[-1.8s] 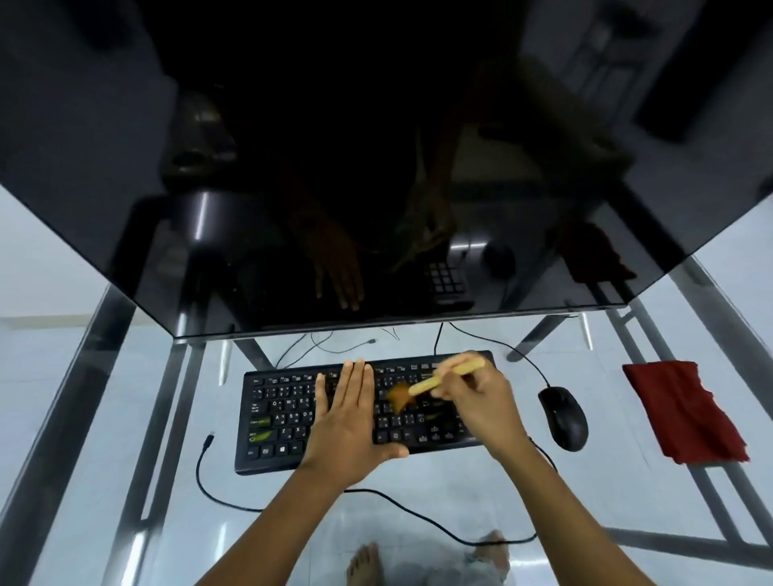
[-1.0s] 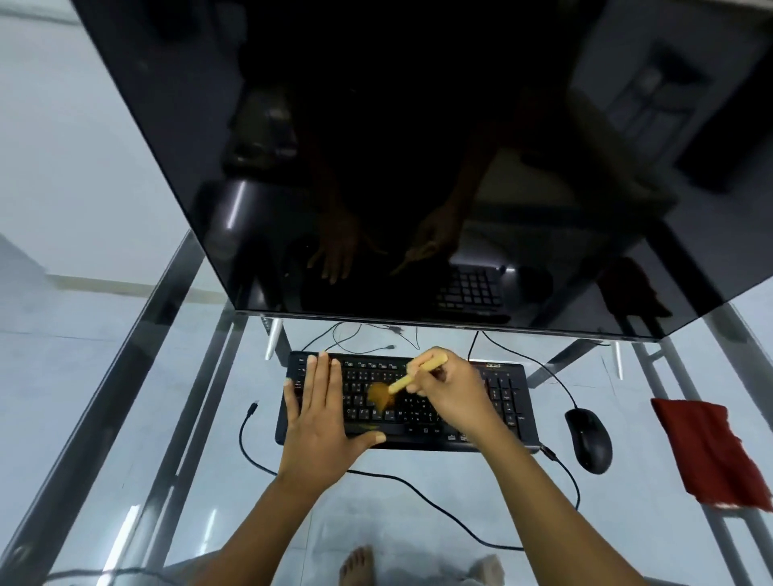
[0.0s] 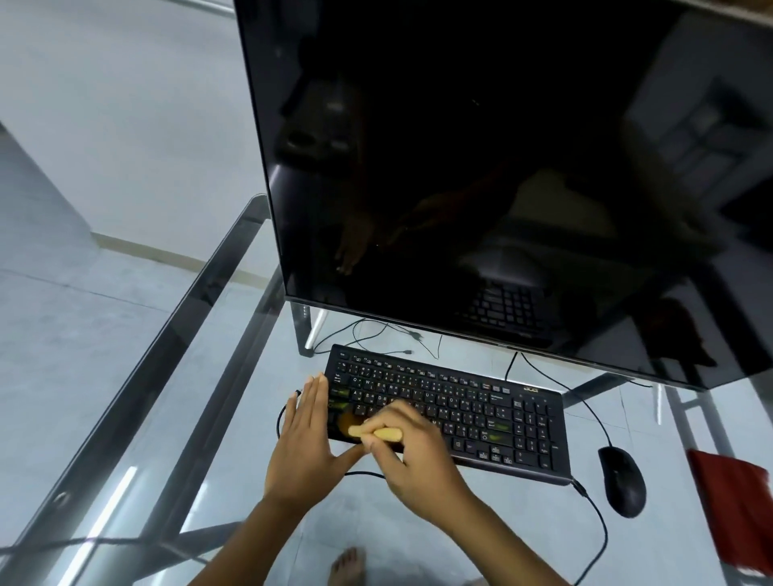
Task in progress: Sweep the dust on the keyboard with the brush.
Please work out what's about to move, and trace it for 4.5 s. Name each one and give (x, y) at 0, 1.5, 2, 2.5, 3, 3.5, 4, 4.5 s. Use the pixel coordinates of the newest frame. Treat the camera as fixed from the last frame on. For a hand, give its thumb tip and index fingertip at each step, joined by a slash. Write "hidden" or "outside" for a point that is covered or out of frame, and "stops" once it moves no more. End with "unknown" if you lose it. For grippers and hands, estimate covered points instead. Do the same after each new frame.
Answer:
yellow-handled brush: (370, 430) (428, 372) (419, 374) (461, 393) (491, 423) (509, 377) (562, 394) (604, 424)
left hand: (372, 440)/(326, 377) (372, 440)/(322, 376) (373, 439)/(323, 375) (374, 442)/(324, 377) (409, 441)/(370, 371) (463, 450)/(435, 363) (486, 453)/(460, 370) (493, 462)/(469, 378)
right hand: (367, 433)/(360, 432) (432, 372)/(425, 371) (418, 379)/(409, 377) (467, 394)/(464, 392) (497, 414)/(490, 416) (512, 379)/(508, 378) (564, 393)/(562, 396) (611, 427)/(606, 423)

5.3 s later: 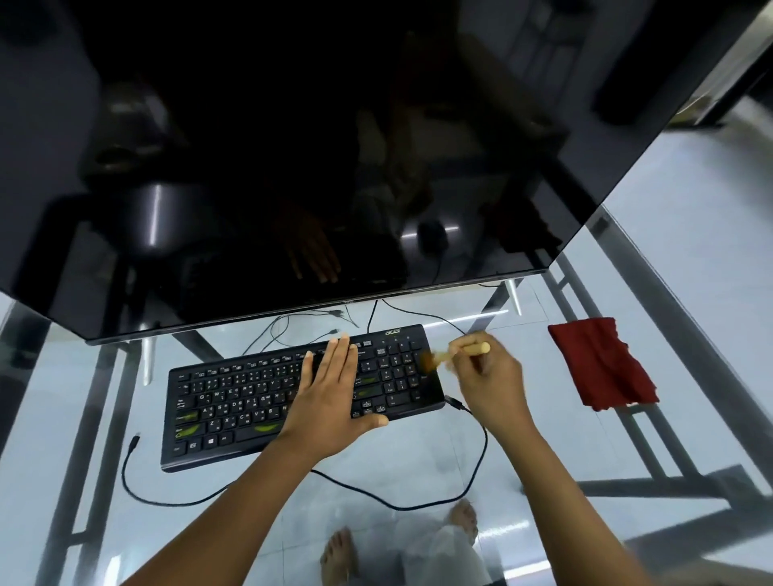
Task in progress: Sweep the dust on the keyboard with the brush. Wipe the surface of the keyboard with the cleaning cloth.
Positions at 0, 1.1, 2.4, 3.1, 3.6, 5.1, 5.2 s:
yellow-handled brush: (454, 354) (551, 378) (554, 386) stops
red cleaning cloth: (601, 364) (601, 364) (404, 343) (400, 345) (367, 375) (370, 361) (387, 352)
left hand: (390, 415)/(351, 341) (552, 372)/(513, 323) (328, 417)/(292, 340) (327, 423)/(295, 341) stops
right hand: (458, 352)/(452, 357) (554, 400)/(559, 386) (404, 346)/(400, 321) (373, 337)/(396, 347) (339, 369)/(360, 373) (344, 359)/(352, 359) (359, 343)/(362, 345)

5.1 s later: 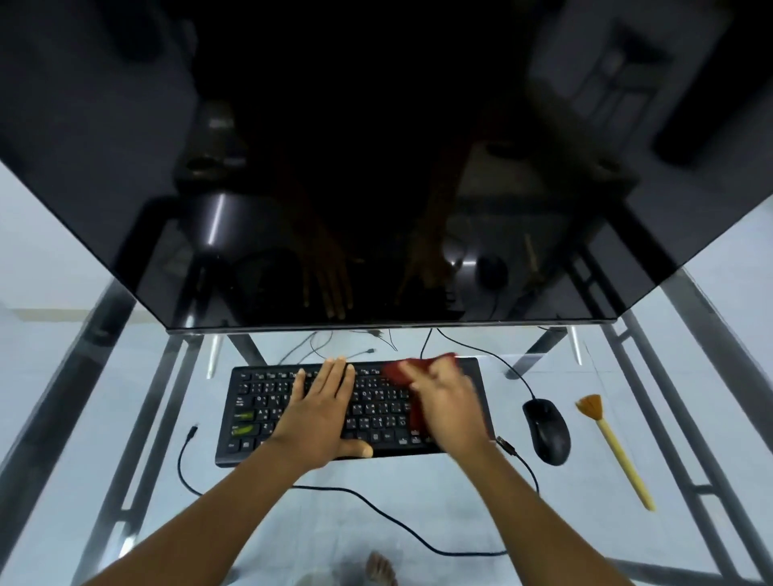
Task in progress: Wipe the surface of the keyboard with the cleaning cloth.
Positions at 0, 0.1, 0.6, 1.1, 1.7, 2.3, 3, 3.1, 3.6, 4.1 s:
red cleaning cloth: (420, 389) (438, 381) (416, 395) (450, 412) (440, 422) (427, 383) (327, 430) (357, 407) (291, 439) (284, 394)
left hand: (374, 449)/(350, 360) (374, 451)/(350, 360) (375, 448)/(349, 359) (372, 448)/(348, 359) (372, 448)/(348, 359) (373, 443)/(348, 358) (274, 461)/(232, 370) (275, 464)/(229, 373) (270, 458)/(226, 376) (268, 461)/(219, 373)
right hand: (396, 383)/(403, 383) (412, 368)/(414, 371) (401, 391)/(417, 396) (423, 408)/(445, 420) (411, 428)/(420, 432) (431, 370)/(426, 351) (300, 464)/(333, 435) (338, 397)/(353, 384) (275, 460)/(304, 440) (283, 388)/(282, 376)

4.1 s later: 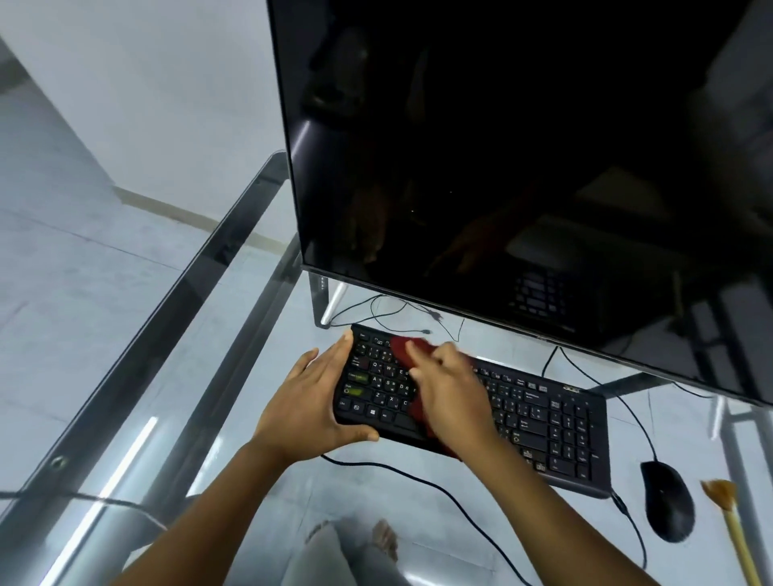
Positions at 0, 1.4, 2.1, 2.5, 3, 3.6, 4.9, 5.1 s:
red cleaning cloth: (417, 375) (430, 396) (374, 354) (498, 416) (431, 425) (384, 406) (371, 376) (392, 361)
right hand: (410, 366)/(406, 352) (414, 374)/(399, 373) (370, 344)/(363, 316) (500, 389)/(491, 361) (422, 439)/(397, 423) (352, 427)/(367, 417) (361, 380)/(349, 369) (370, 355)/(395, 360)

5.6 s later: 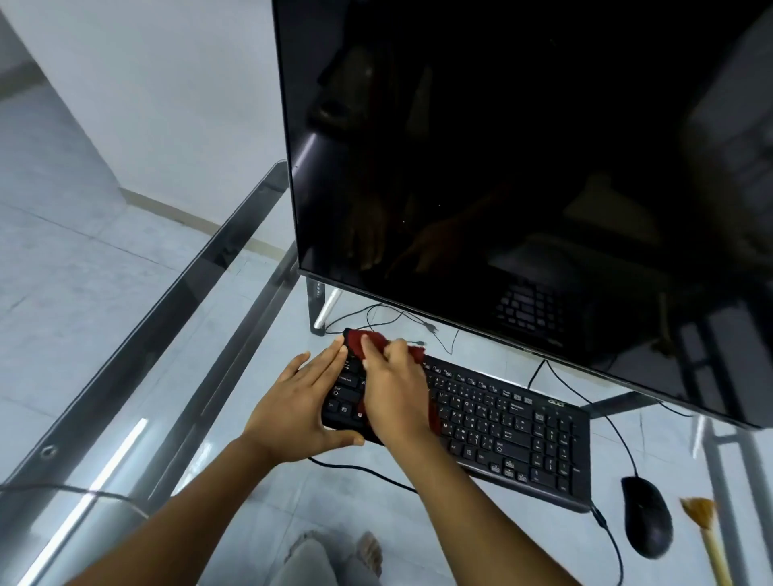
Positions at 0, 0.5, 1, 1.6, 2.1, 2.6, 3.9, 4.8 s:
red cleaning cloth: (378, 366) (374, 366) (370, 395) (456, 428) (426, 373) (379, 369) (506, 423) (506, 431)
left hand: (367, 437)/(345, 347) (367, 438)/(343, 346) (367, 437)/(342, 346) (369, 436)/(344, 343) (369, 437)/(344, 345) (367, 439)/(344, 345) (453, 411)/(448, 369) (471, 420)/(457, 377)

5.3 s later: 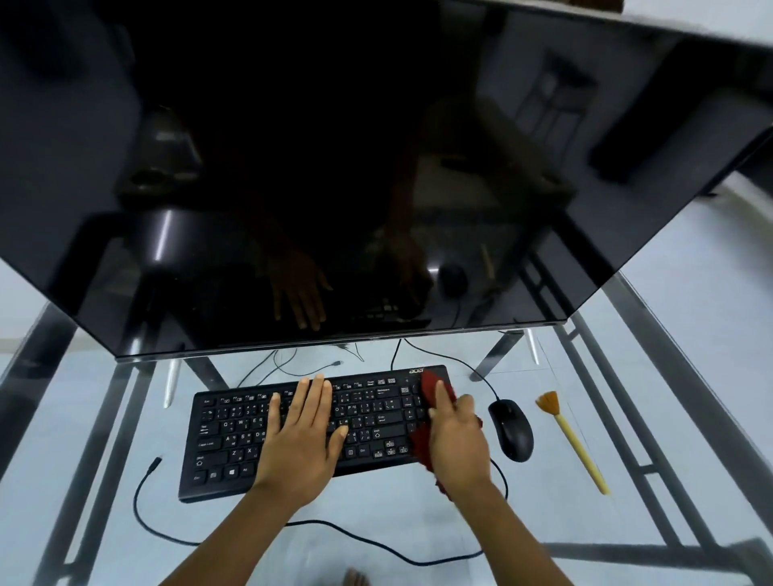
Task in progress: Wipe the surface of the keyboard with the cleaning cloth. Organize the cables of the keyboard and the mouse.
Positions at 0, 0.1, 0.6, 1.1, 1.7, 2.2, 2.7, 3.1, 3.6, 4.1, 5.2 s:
red cleaning cloth: (431, 423) (399, 438) (407, 435) (594, 408) (611, 445) (624, 435) stops
black keyboard: (324, 431) (324, 431) (324, 431) (324, 431) (324, 431) (324, 431) (324, 431) (330, 424) (319, 383) (318, 377) (310, 375)
black wired mouse: (512, 430) (512, 430) (512, 430) (512, 430) (512, 430) (512, 430) (512, 430) (512, 430) (512, 430) (512, 430) (505, 414)
left hand: (340, 426)/(323, 389) (340, 425)/(323, 390) (409, 387)/(411, 397) (597, 381)/(584, 402) (596, 400)/(577, 399) (526, 385)/(495, 359) (333, 445)/(291, 395) (247, 486)/(180, 438) (239, 424)/(198, 396) (238, 414)/(193, 386) (319, 405)/(285, 378)
right hand: (432, 407)/(437, 389) (386, 436)/(378, 421) (427, 420)/(443, 370) (646, 410)/(649, 409) (624, 397)/(633, 397) (560, 379)/(557, 356) (407, 419)/(430, 374) (407, 462)/(436, 395) (402, 407)/(423, 384) (405, 399)/(424, 375) (502, 434)/(507, 405)

